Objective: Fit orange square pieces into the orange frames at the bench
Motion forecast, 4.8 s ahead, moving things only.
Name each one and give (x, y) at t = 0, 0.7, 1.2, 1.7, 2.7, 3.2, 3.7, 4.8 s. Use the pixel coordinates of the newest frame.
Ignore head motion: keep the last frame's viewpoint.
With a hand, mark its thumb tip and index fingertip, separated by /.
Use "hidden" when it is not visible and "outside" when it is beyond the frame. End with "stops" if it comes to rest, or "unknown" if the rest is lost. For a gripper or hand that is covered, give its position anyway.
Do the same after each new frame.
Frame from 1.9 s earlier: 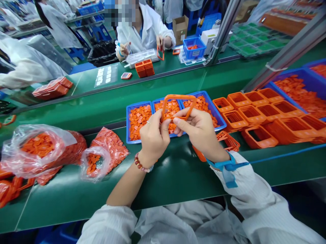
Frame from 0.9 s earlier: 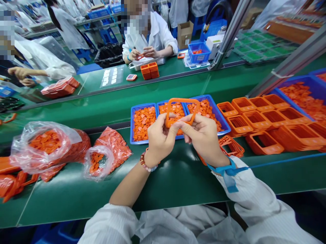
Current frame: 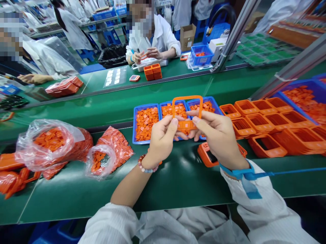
orange plastic frame: (187, 115) (185, 117) (152, 157) stops
orange plastic frame: hidden hidden (226, 151) (226, 151) (247, 145) (239, 144) (228, 150) (179, 118)
left hand: (180, 118)/(185, 121) (177, 120)/(183, 129) (144, 114)/(148, 118) (148, 115)/(150, 116) (183, 189)/(200, 176) unknown
right hand: (191, 118)/(185, 115) (184, 140)/(176, 138) (154, 167)/(152, 168) (174, 170)/(169, 166) (249, 156)/(250, 138) (239, 156)/(242, 137) (228, 159)/(216, 146) (199, 119)/(196, 118)

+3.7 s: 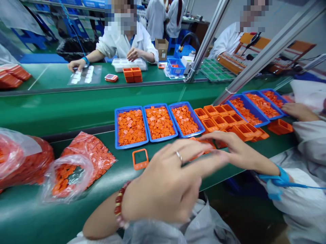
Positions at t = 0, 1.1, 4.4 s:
orange plastic frame: (208, 142) (166, 120) (142, 105)
right hand: (208, 150)/(198, 140) (181, 120)/(178, 120) (177, 111)/(173, 111)

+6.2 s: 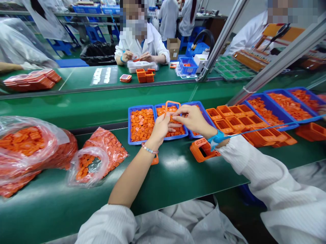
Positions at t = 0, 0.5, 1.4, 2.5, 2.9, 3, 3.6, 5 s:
orange plastic frame: (173, 113) (178, 106) (196, 125) (195, 129) (198, 130) (199, 130) (199, 131) (198, 128)
left hand: (170, 112)/(176, 115) (165, 104)/(170, 105) (147, 122)/(145, 121) (145, 124)/(147, 121) (145, 124)/(144, 123) (145, 125)/(145, 124) (143, 125)/(143, 125) (195, 137)/(195, 136)
right hand: (173, 117)/(172, 118) (175, 111)/(176, 111) (193, 132)/(195, 132) (193, 136)/(194, 138) (197, 137)/(198, 139) (197, 138)/(198, 139) (197, 138)/(198, 141) (198, 133)/(197, 136)

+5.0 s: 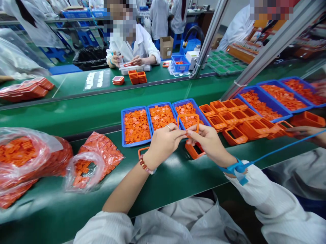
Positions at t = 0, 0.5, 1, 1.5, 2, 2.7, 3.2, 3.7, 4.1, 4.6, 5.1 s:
orange plastic frame: (188, 126) (190, 121) (189, 120) (180, 117) (159, 136) (145, 158) stops
orange plastic frame: hidden hidden hidden hidden (206, 144) (206, 144) (212, 143) (214, 142) (213, 142) (214, 151) (171, 116)
left hand: (185, 135)/(186, 134) (188, 132)/(182, 127) (187, 130)/(181, 132) (179, 124)/(174, 128) (141, 105)/(149, 116) (126, 104)/(133, 109) (137, 108)/(142, 110) (145, 112)/(148, 111) (146, 112)/(148, 111) (197, 144)/(199, 135) (173, 121)/(174, 119)
right hand: (187, 131)/(187, 134) (188, 128)/(188, 130) (187, 127)/(187, 129) (183, 123)/(183, 118) (161, 151)/(157, 149) (155, 168)/(152, 164) (219, 143)/(207, 137) (217, 149)/(205, 135) (216, 149)/(203, 135) unknown

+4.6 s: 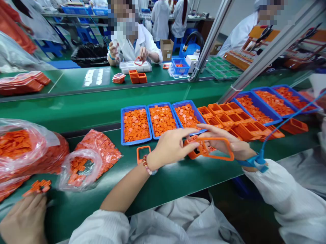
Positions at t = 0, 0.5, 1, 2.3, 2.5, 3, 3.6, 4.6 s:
orange plastic frame: (214, 148) (174, 114) (165, 110) (167, 110) (184, 104) (198, 123) (190, 120) (196, 122)
left hand: (196, 143)/(198, 134) (174, 120)/(175, 118) (169, 116)/(169, 116) (168, 111)/(171, 115) (155, 107)/(160, 110) (166, 127)/(165, 126) (180, 128)/(183, 128) (182, 134)/(182, 131)

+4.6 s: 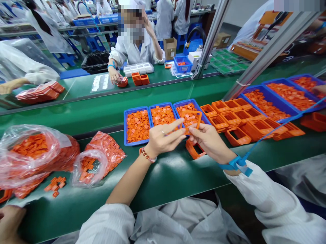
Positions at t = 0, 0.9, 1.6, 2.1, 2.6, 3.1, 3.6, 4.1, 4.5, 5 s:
orange plastic frame: (191, 123) (189, 128) (192, 122) (192, 122) (184, 127) (182, 124) (184, 119) (183, 121) (179, 120) (184, 122)
left hand: (179, 134)/(181, 132) (139, 123)/(139, 124) (177, 124)/(177, 125) (180, 126)/(179, 126) (182, 124)/(184, 124) (176, 124)/(180, 127) (178, 125)/(183, 130) (176, 124)/(176, 137) (182, 133)/(179, 131) (184, 141)/(183, 132)
right hand: (188, 129)/(190, 132) (187, 133)/(189, 136) (187, 124)/(186, 125) (186, 125)/(185, 126) (182, 128)/(181, 129) (177, 131)/(173, 129) (190, 126)/(189, 122) (180, 132)/(178, 119) (178, 131)/(190, 107) (180, 135)/(203, 113)

